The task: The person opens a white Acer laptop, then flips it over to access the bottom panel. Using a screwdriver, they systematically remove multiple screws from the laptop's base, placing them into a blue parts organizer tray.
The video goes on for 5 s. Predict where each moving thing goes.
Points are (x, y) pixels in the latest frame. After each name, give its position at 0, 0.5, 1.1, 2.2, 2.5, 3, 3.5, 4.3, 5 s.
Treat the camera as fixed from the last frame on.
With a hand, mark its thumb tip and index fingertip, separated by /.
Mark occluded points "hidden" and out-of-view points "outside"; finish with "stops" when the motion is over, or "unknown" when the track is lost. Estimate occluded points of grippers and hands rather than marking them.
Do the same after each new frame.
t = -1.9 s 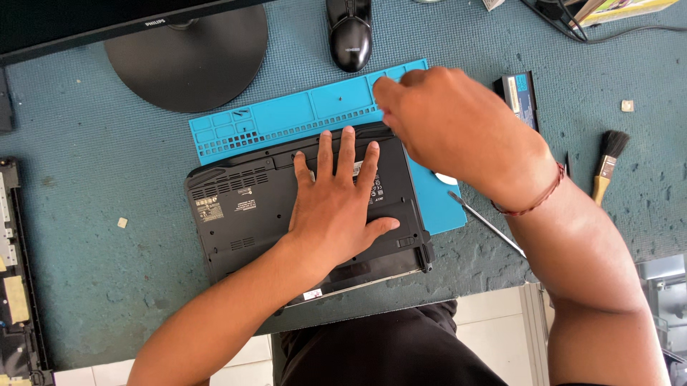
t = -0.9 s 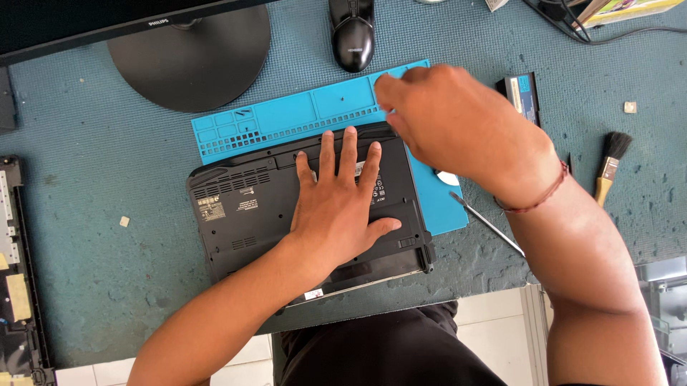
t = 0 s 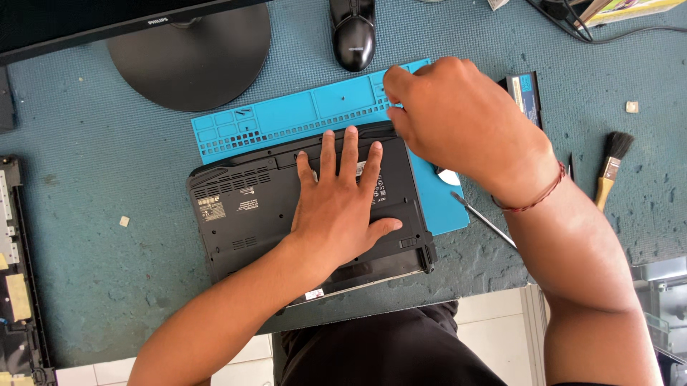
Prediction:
black and red screwdriver with taped tip: (413, 115) (430, 102) (452, 131) (447, 135) (448, 137) (448, 137) (444, 139) (468, 107) (481, 99)
tiny laptop screw: hidden hidden (390, 151) (386, 161) (394, 162) (394, 163) (396, 159) (381, 102) hidden
left hand: (400, 222)/(376, 146) (401, 222)/(377, 144) (379, 167)/(375, 144) (388, 158)/(389, 153) (392, 163)/(396, 160) (390, 161)/(396, 161) (391, 160)/(395, 159) (375, 105)/(376, 98) (403, 92)/(402, 76)
right hand: (399, 112)/(407, 97) (431, 94)/(429, 76) (461, 115)/(461, 108) (456, 131)/(455, 113) (459, 136)/(460, 114) (458, 138)/(466, 117) (455, 129)/(454, 118) (488, 95)/(489, 100) (501, 90)/(500, 94)

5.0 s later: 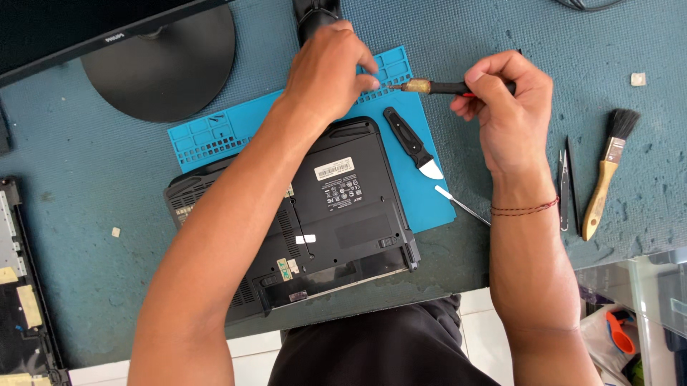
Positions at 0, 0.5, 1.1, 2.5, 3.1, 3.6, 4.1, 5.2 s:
black and red screwdriver with taped tip: (451, 88) (413, 101) (286, 119) hidden hidden (262, 147) (265, 141) hidden
left hand: (376, 84)/(374, 68) (234, 158)/(240, 136) (270, 207)/(253, 153) (258, 209)/(231, 156) (239, 198)/(210, 159) (249, 200)/(222, 159) stops
right hand: (471, 76)/(471, 81) (413, 105)/(432, 94) (288, 124)/(277, 92) (255, 151)/(285, 117) (264, 138)/(258, 120) (284, 138)/(252, 143) (261, 125)/(269, 118) (262, 137)/(285, 116)

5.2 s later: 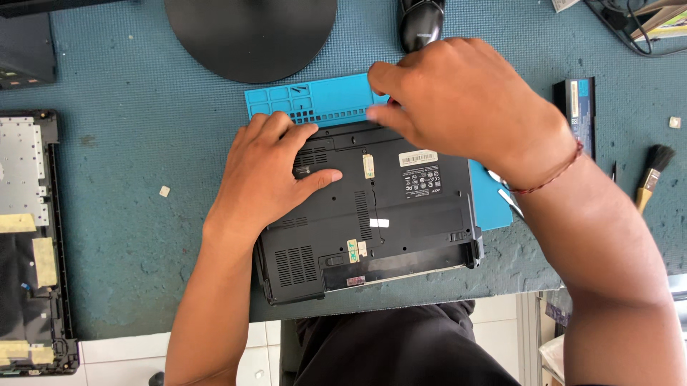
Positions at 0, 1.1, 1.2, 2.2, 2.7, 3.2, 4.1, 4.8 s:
black and red screwdriver with taped tip: hidden (416, 137) (411, 138) (575, 75) (573, 85) (566, 85) (353, 116) hidden
tiny laptop screw: hidden (363, 157) (356, 160) (375, 149) hidden hidden hidden hidden
left hand: (338, 175)/(313, 128) (356, 166)/(351, 149) (355, 167)/(351, 153) (369, 146)/(372, 149) (460, 71)/(440, 85) (443, 70)/(440, 78) (318, 161)/(309, 127) (302, 169)/(294, 129)
right hand: (378, 112)/(408, 95) (429, 114)/(427, 125) (423, 117)/(421, 128) (592, 72)/(595, 76) (582, 81)/(589, 82) (574, 82)/(580, 83) (352, 109)/(358, 108) (347, 132)/(340, 135)

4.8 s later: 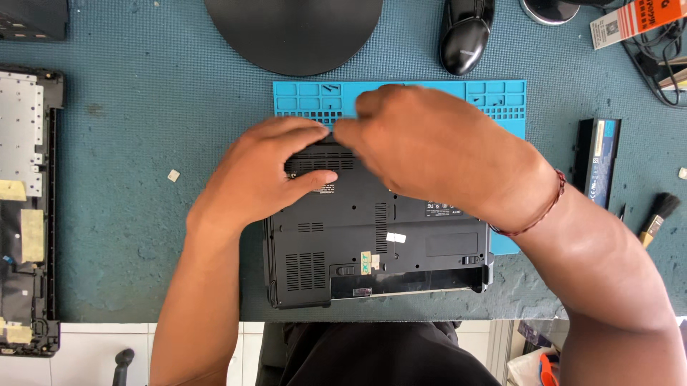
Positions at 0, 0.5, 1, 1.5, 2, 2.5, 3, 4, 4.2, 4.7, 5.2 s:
black and red screwdriver with taped tip: hidden hidden hidden hidden (355, 134) hidden hidden (434, 121) (421, 122) hidden hidden
left hand: (330, 175)/(325, 131) (311, 175)/(295, 128) (291, 149)/(293, 144) (295, 150)/(282, 145) (275, 148)/(278, 140) (276, 147)/(276, 147) (313, 151)/(344, 139) (336, 149)/(344, 139) (349, 156)/(350, 141) (346, 162)/(347, 143) (347, 162)/(345, 144)
right hand: (383, 143)/(376, 145) (358, 139)/(399, 134) (397, 136)/(365, 148) (392, 140)/(377, 153) (346, 150)/(374, 125) (357, 128)/(381, 131) (364, 136)/(368, 131) (444, 94)/(444, 98) (431, 104)/(434, 99) (345, 129)/(384, 142) (352, 132)/(385, 119)

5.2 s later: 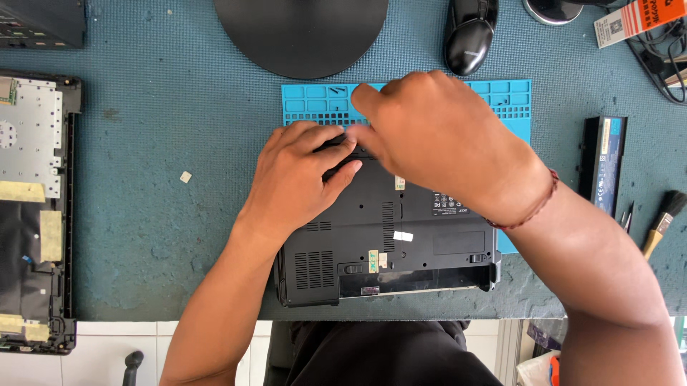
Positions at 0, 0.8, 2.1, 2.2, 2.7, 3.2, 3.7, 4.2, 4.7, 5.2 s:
black and red screwdriver with taped tip: hidden (397, 117) hidden hidden (397, 111) (452, 140) (503, 186) (622, 158) (631, 157) (555, 165)
tiny laptop screw: hidden hidden hidden hidden hidden (386, 158) (450, 194) hidden hidden hidden
left hand: (353, 161)/(351, 144) (356, 163)/(353, 142) (353, 162)/(352, 143) (355, 163)/(352, 149) (356, 163)/(353, 142) (374, 168)/(368, 148) (460, 200)/(458, 197) (513, 110)/(489, 135) (466, 87)/(477, 104) (364, 119)/(364, 103)
right hand: (358, 132)/(391, 119) (391, 116)/(387, 92) (383, 134)/(351, 127) (351, 136)/(374, 126) (396, 112)/(389, 88) (459, 127)/(464, 106) (514, 176)/(519, 161) (640, 151)/(647, 149) (649, 149)/(658, 149) (577, 151)/(578, 160)

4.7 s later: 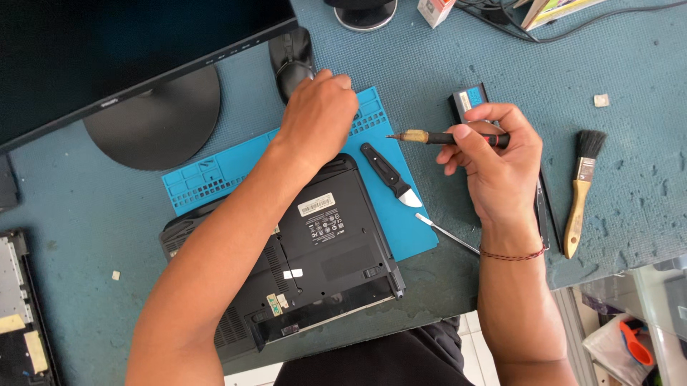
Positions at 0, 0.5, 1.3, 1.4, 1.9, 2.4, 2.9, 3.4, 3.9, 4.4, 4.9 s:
black and red screwdriver with taped tip: (449, 138) (394, 166) (140, 223) (131, 219) (114, 234) hidden hidden hidden hidden (77, 224) (161, 201)
left hand: (321, 114)/(332, 127) (187, 197)/(193, 180) (164, 245)/(163, 231) (161, 247)/(165, 229) (167, 252)/(166, 237) (165, 253)/(169, 243) (154, 247)/(140, 270) (150, 251)/(154, 250) (152, 249)/(139, 273) (143, 245)/(150, 245) (147, 246)/(149, 243)
right hand: (459, 126)/(469, 122) (404, 148)/(410, 155) (143, 220)/(141, 218) (132, 218)/(131, 214) (118, 227)/(114, 230) (150, 223)/(143, 231) (151, 230)/(141, 240) (155, 216)/(163, 244) (151, 213)/(157, 246) (73, 230)/(76, 228) (156, 206)/(166, 204)

